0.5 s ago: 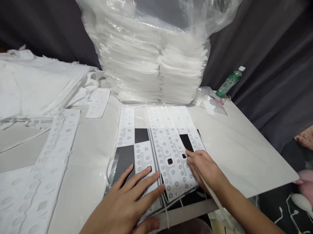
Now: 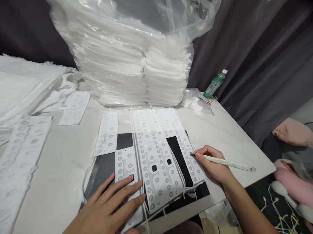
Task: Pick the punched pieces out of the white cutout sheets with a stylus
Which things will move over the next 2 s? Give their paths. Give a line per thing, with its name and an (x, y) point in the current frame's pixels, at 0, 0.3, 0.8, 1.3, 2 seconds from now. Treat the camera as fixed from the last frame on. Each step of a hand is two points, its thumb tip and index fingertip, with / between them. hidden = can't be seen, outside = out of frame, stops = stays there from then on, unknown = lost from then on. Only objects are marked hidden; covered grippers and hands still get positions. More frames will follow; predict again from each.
white stylus: (224, 162) (225, 166) (225, 161) (221, 184) (224, 163)
white printed cutout sheet: (149, 158) (149, 158) (151, 157) (151, 161) (156, 163)
right hand: (195, 153)/(196, 157) (196, 156)/(197, 159) (207, 145)/(207, 147) (195, 164)/(190, 169) (187, 152)/(188, 156)

